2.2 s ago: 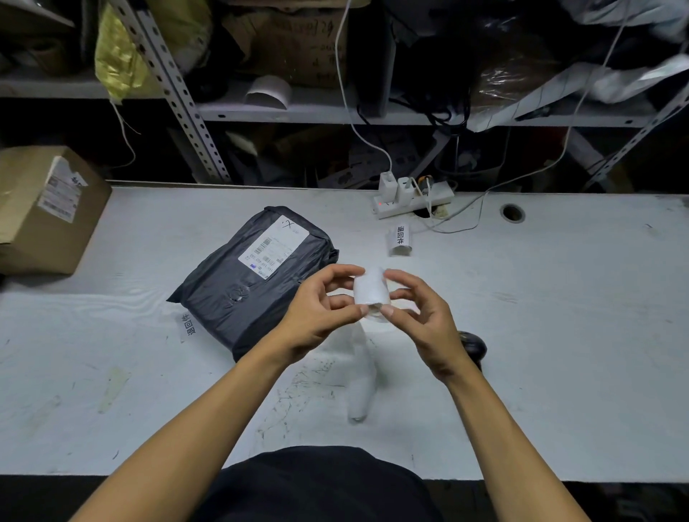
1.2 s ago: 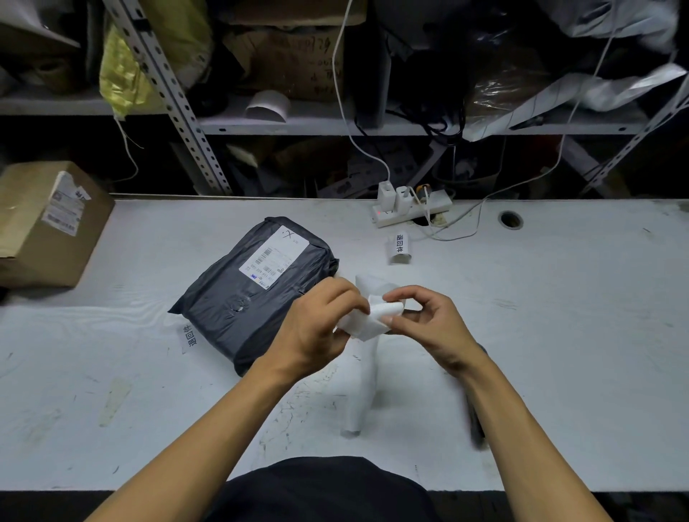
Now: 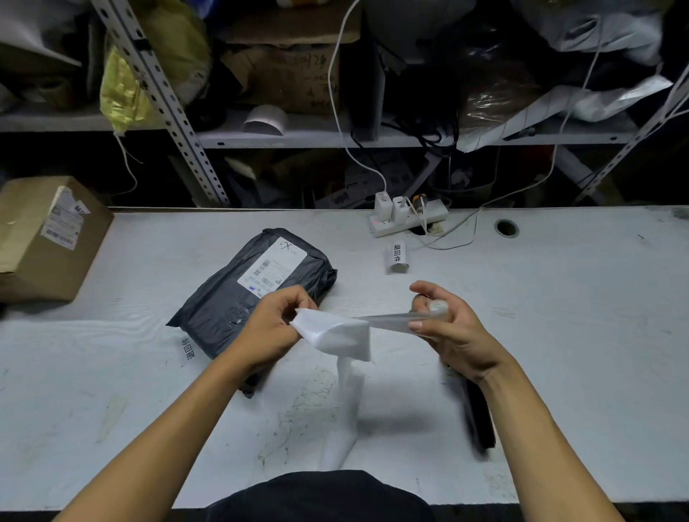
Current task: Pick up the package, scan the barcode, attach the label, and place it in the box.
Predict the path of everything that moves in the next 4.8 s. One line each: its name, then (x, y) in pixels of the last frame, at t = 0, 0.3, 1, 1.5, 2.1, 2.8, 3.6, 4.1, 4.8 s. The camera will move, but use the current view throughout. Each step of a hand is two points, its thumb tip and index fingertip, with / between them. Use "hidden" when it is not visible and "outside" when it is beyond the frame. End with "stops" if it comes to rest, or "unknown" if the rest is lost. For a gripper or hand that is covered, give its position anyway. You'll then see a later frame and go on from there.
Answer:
dark gray plastic mailer package: (250, 298) (250, 298) (250, 298) (250, 298) (250, 298) (220, 284) (256, 310) (638, 515) outside
white label roll with trailing backing strip: (347, 339) (330, 320) (355, 327) (365, 343) (363, 379) stops
white sticker label with black characters: (433, 309) (429, 328) (441, 300) (389, 310) (308, 285) (290, 268) (350, 268) outside outside
left hand: (310, 327)/(303, 321) (271, 304)/(273, 302) (294, 255)/(298, 236) (397, 323)/(397, 304) (295, 283)/(305, 285) (262, 309)/(240, 258) (298, 355)/(289, 270) outside/(614, 396) outside
right hand: (411, 327)/(407, 295) (414, 325)/(422, 304) (442, 289)/(432, 278) (397, 310)/(409, 285) (381, 328)/(397, 311) (286, 267)/(291, 268) (340, 267)/(353, 264) outside outside

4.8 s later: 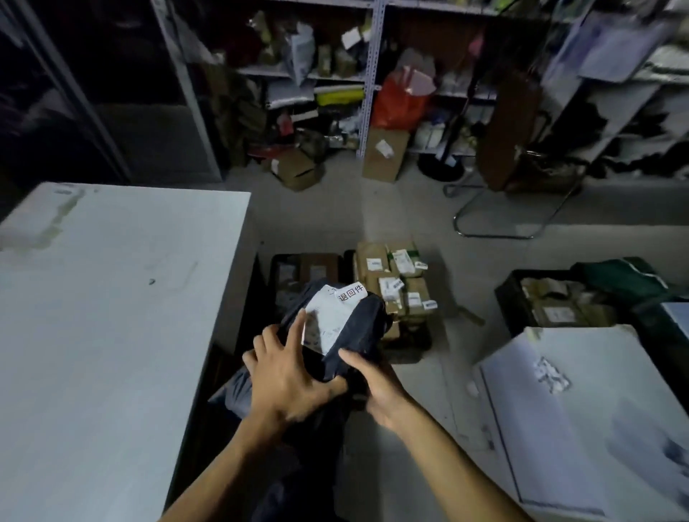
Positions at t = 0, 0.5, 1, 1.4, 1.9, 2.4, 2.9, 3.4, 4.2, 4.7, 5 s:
dark gray plastic mailer package: (318, 350) (388, 291) (393, 266) (341, 294) (329, 305) (334, 277) hidden hidden hidden hidden hidden
white sticker label with black characters: (351, 293) (404, 255) (391, 238) (340, 272) (337, 289) hidden hidden hidden hidden hidden hidden
left hand: (348, 378)/(304, 308) (382, 282)/(369, 288) (391, 262)/(380, 276) (336, 295)/(333, 296) (325, 313)/(313, 313) (300, 258)/(295, 263) (116, 406)/(97, 416) outside unknown
right hand: (332, 357)/(335, 352) (402, 290)/(402, 295) (405, 258)/(399, 267) (348, 296)/(351, 290) (343, 319)/(345, 313) (320, 262)/(314, 263) (143, 376)/(129, 382) outside unknown

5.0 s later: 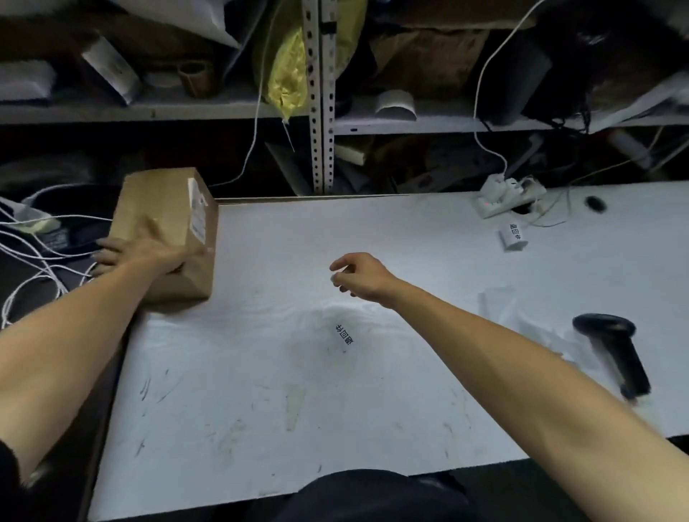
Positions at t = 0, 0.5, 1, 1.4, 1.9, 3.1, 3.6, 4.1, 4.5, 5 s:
brown cardboard box with shipping label: (164, 234) (266, 239) (471, 277) (483, 294) (468, 306) (444, 235) (418, 236) (422, 238) (402, 240) (395, 245)
black handheld barcode scanner: (617, 347) (617, 347) (617, 347) (612, 336) (611, 273) (546, 267) (573, 243) (603, 229) (617, 269) (633, 333)
left hand: (206, 252)/(141, 226) (270, 256)/(244, 243) (494, 281)/(452, 258) (513, 286)/(494, 253) (494, 272)/(504, 261) (467, 248)/(427, 246) (438, 243)/(391, 218) (439, 240)/(388, 217) (402, 239)/(393, 236) (528, 268)/(516, 231)
right hand: (335, 278)/(331, 271) (375, 263)/(376, 261) (538, 281)/(502, 273) (613, 307)/(650, 305) (635, 267)/(587, 271) (535, 250)/(506, 250) (546, 248)/(548, 247) (559, 235)/(580, 247) (589, 265)/(585, 273) (610, 335)/(634, 340)

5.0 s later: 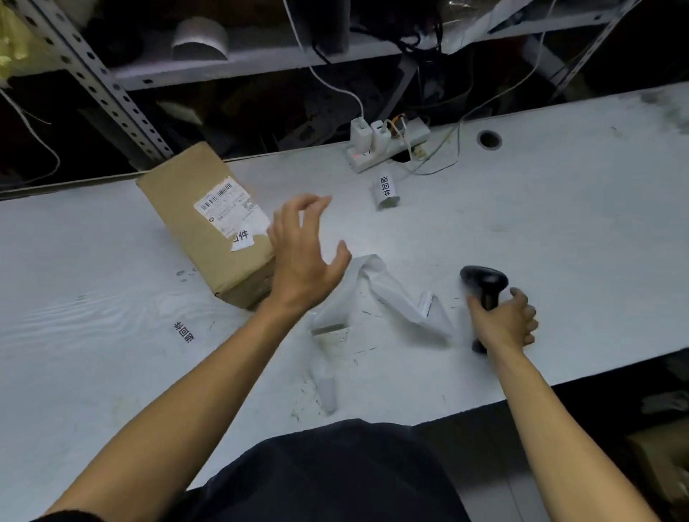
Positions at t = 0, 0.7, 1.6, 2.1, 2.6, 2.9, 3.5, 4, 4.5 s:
white label roll with trailing backing strip: (368, 293) (357, 309) (374, 307) (364, 314) (356, 301) (353, 301) (346, 305) (336, 314) (336, 314)
white sticker label with black characters: hidden (419, 310) (367, 263) (378, 284) (384, 269) (384, 273) (352, 260) (299, 258) (269, 231)
left hand: (343, 242)/(326, 199) (422, 321)/(426, 299) (372, 292)/(375, 249) (379, 307)/(383, 243) (368, 278)/(360, 251) (372, 280)/(365, 259) (326, 249)/(332, 248) (286, 271)/(286, 260) (226, 257)/(195, 227)
right hand: (471, 298)/(501, 297) (433, 317)/(430, 308) (393, 283)/(394, 279) (383, 287)/(372, 283) (391, 273)/(391, 256) (383, 280)/(398, 267) (377, 299)/(393, 287) (354, 274)/(363, 294) (266, 234)/(284, 239)

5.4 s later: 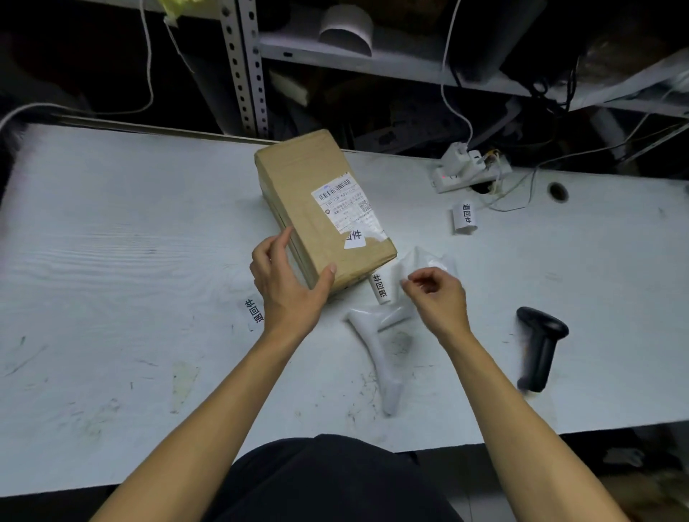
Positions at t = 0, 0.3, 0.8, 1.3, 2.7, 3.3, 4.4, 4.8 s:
brown cardboard box with shipping label: (324, 210) (324, 211) (326, 212) (325, 215) (455, 212) outside outside outside
white sticker label with black characters: (380, 286) (380, 284) (390, 298) (418, 247) (521, 276) outside outside outside
left hand: (332, 265)/(289, 230) (333, 265)/(292, 231) (335, 269)/(299, 231) (334, 270)/(297, 234) (450, 288)/(445, 216) outside outside outside
right hand: (404, 282)/(410, 280) (375, 289)/(384, 273) (388, 300)/(387, 293) (423, 233)/(436, 232) (498, 283)/(513, 256) outside outside outside

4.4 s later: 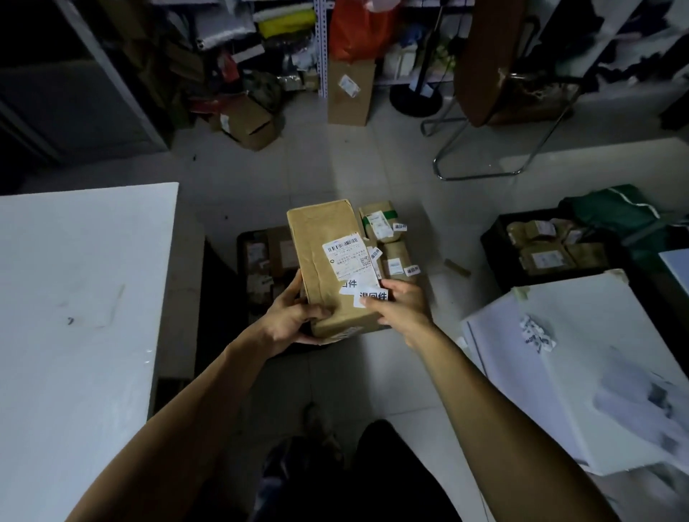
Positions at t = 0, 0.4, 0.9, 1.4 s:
brown cardboard box with shipping label: (337, 269) (342, 244) (336, 248) (307, 274)
white sticker label with black characters: (371, 297) (370, 262) (358, 268) (321, 299)
left hand: (331, 318)/(320, 265) (344, 274)/(334, 242) (339, 271)/(326, 254) (301, 302)/(291, 283)
right hand: (359, 301)/(379, 283) (357, 268)/(371, 256) (349, 274)/(358, 262) (317, 303)/(326, 295)

